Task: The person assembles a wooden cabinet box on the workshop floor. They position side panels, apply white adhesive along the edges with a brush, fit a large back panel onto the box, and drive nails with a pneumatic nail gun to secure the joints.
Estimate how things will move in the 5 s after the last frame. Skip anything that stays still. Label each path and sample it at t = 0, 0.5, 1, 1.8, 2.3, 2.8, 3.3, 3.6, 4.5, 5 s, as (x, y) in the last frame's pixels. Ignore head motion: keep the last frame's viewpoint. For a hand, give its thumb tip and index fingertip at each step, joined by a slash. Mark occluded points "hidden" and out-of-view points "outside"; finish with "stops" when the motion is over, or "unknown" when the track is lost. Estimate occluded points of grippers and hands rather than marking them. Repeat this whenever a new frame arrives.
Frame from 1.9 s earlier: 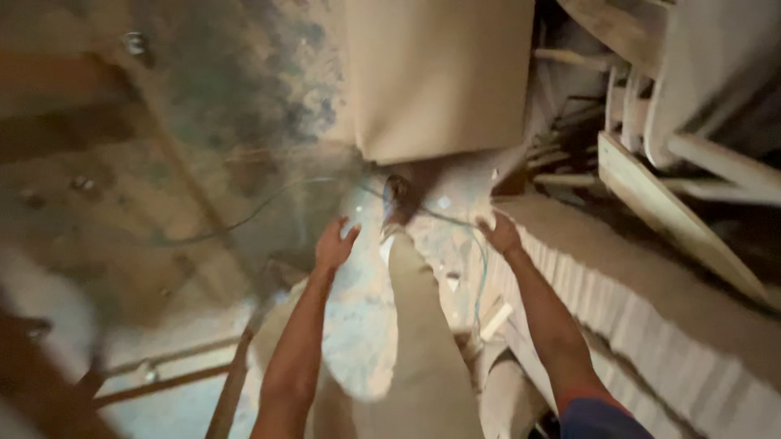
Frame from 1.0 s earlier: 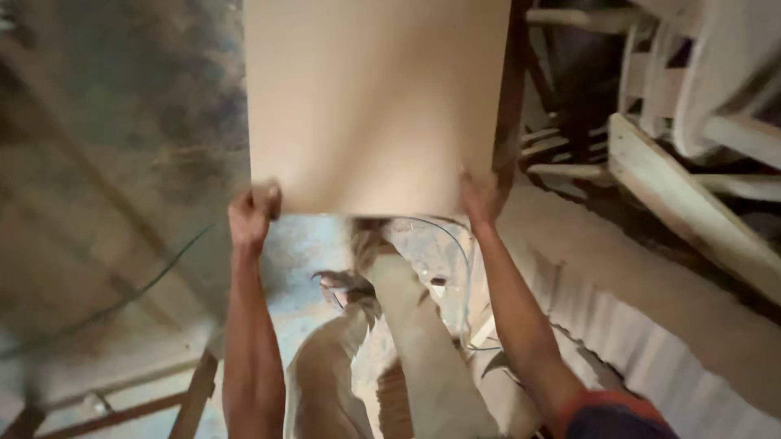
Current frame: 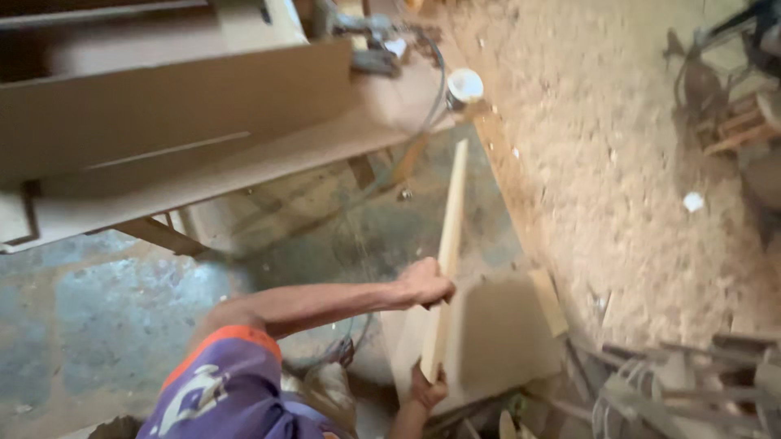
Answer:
large MDF panel: (447, 262) (348, 106) outside (155, 19) (162, 30) (157, 42) (135, 7) (146, 7) outside outside
left hand: (449, 291)/(437, 299) (78, 117)/(107, 98) outside unknown
right hand: (443, 353)/(435, 348) (566, 243)/(589, 226) outside outside (380, 10)/(379, 17) (360, 13)/(362, 13) (381, 54)/(382, 60) (385, 60)/(386, 64) (375, 42)/(383, 51) (371, 46)/(384, 62)

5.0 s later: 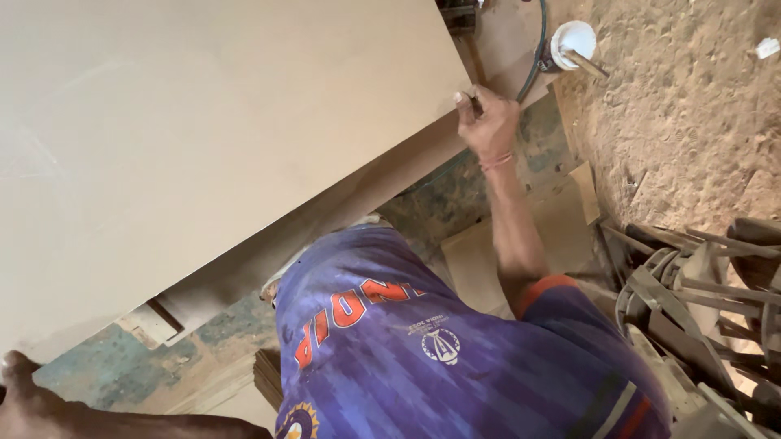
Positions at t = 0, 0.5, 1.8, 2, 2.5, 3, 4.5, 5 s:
large MDF panel: (189, 116) (191, 118) (193, 129) (194, 124) (188, 112) (190, 88) (273, 143) (273, 143)
pneumatic nail gun: (460, 12) (460, 12) (460, 12) (460, 12) (460, 12) (460, 12) outside outside
left hand: (11, 363)/(23, 368) (8, 373)/(3, 375) (6, 373)/outside (6, 367)/outside (19, 360)/(5, 367) (240, 205)/(204, 197) (431, 120)/(427, 82) (435, 125)/(431, 85)
right hand: (455, 91)/(469, 100) (457, 99)/(469, 90) (457, 90)/(465, 89) (459, 93)/(462, 88) (460, 90)/(475, 85) (465, 90)/(476, 85) outside outside

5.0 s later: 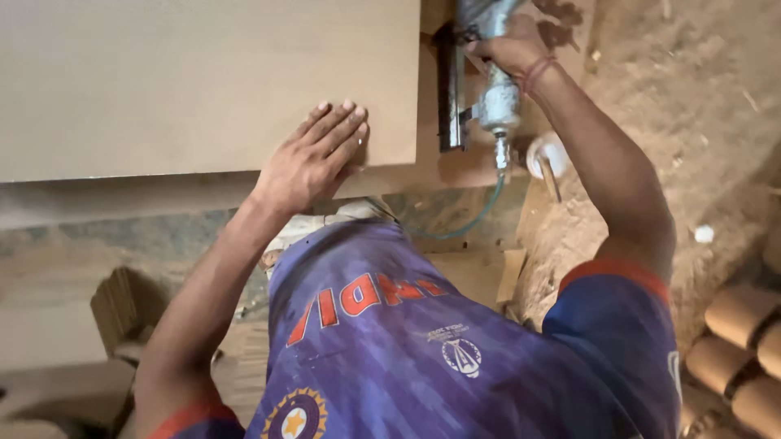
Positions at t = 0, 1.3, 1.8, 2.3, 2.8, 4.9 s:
pneumatic nail gun: (482, 59) (459, 221) (456, 220) (460, 229) (413, 251) (332, 245)
left hand: (352, 167)/(364, 124) (354, 148)/(378, 122) (351, 149)/(377, 122) (356, 147)/(383, 123) (228, 163)/(250, 128) (249, 186)/(290, 119)
right hand: (475, 52)/(482, 41) (426, 244)/(439, 219) (422, 247)/(434, 230) (418, 261)/(433, 222) (379, 284)/(392, 258) (299, 251)/(295, 254)

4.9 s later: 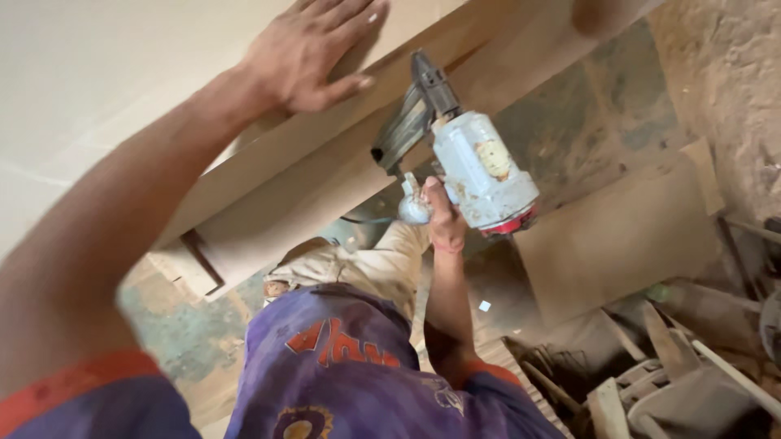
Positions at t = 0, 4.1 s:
pneumatic nail gun: (458, 159) (332, 247)
left hand: (365, 82)/(369, 4) (195, 165)/(175, 46)
right hand: (432, 181)/(429, 187) (309, 255)/(310, 252)

